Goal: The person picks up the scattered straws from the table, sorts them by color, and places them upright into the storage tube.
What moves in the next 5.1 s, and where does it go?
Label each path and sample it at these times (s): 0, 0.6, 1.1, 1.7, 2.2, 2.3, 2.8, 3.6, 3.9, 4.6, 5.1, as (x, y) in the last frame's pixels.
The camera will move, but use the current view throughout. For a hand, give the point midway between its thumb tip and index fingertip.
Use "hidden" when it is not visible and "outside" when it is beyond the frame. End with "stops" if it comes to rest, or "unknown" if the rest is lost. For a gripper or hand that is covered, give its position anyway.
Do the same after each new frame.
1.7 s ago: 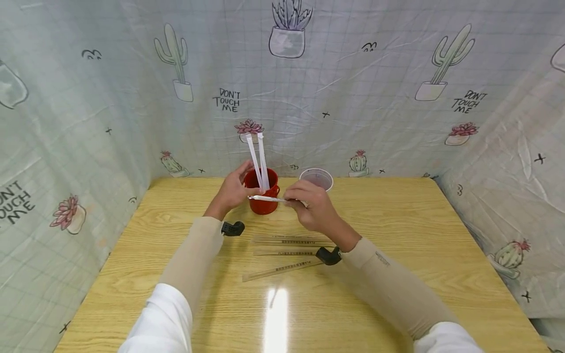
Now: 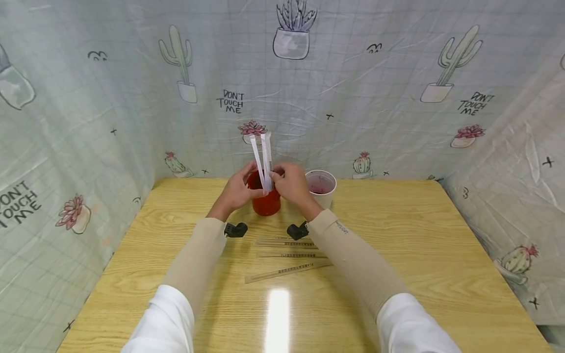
brown paper-wrapped straw: (290, 240) (290, 240) (290, 240) (290, 240) (290, 240) (290, 240) (306, 242) (312, 241) (315, 239) (330, 236) (316, 218)
left hand: (259, 175) (260, 175) (260, 166) (293, 175) (307, 179) (309, 179) (316, 178) stops
right hand: (269, 173) (280, 191) (297, 222) (319, 239) (323, 239) (321, 240) (321, 242) (337, 245) (345, 237) (356, 220) (339, 207)

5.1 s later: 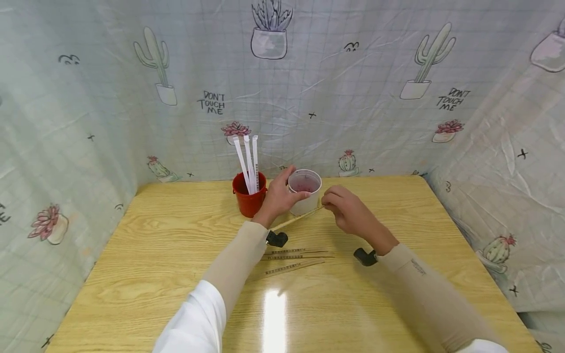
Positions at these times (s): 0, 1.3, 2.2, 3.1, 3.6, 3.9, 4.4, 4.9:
brown paper-wrapped straw: (298, 218) (290, 152) (297, 165) stops
right hand: (322, 206) (304, 178) (309, 178) (308, 242) (305, 249) (308, 250) (319, 253) (329, 237)

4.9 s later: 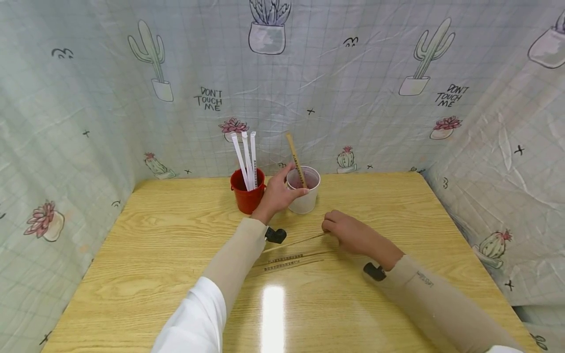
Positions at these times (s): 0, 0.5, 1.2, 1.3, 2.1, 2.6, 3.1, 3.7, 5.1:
brown paper-wrapped straw: (295, 242) (299, 221) (281, 202) (281, 199) (296, 161) (302, 132) (297, 159) stops
right hand: (328, 234) (332, 213) (312, 198) (310, 196) (307, 177) (306, 170) (308, 170) (314, 196) (310, 255)

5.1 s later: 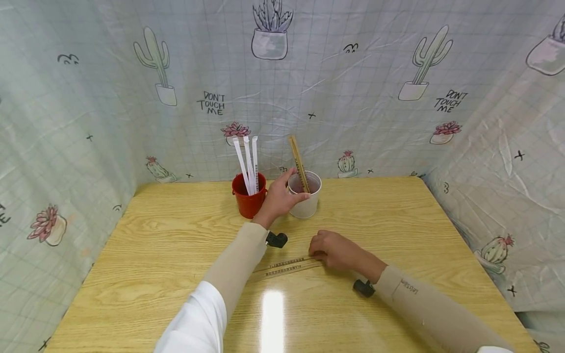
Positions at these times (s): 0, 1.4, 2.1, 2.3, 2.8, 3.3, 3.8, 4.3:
brown paper-wrapped straw: (289, 262) (299, 254) (294, 242) (295, 229) (296, 200) (294, 185) (292, 166) (300, 163)
right hand: (311, 258) (320, 242) (315, 228) (316, 219) (311, 198) (306, 185) (305, 183) (311, 184)

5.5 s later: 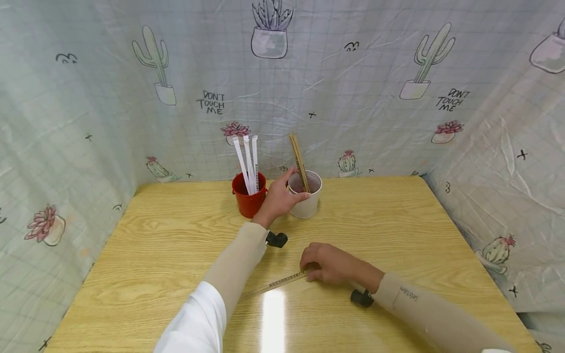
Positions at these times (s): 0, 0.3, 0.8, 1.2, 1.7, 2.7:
brown paper-wrapped straw: (285, 280) (285, 286) (289, 280) (295, 265) (296, 231) hidden
right hand: (302, 277) (304, 278) (314, 268) (320, 254) (317, 229) unknown

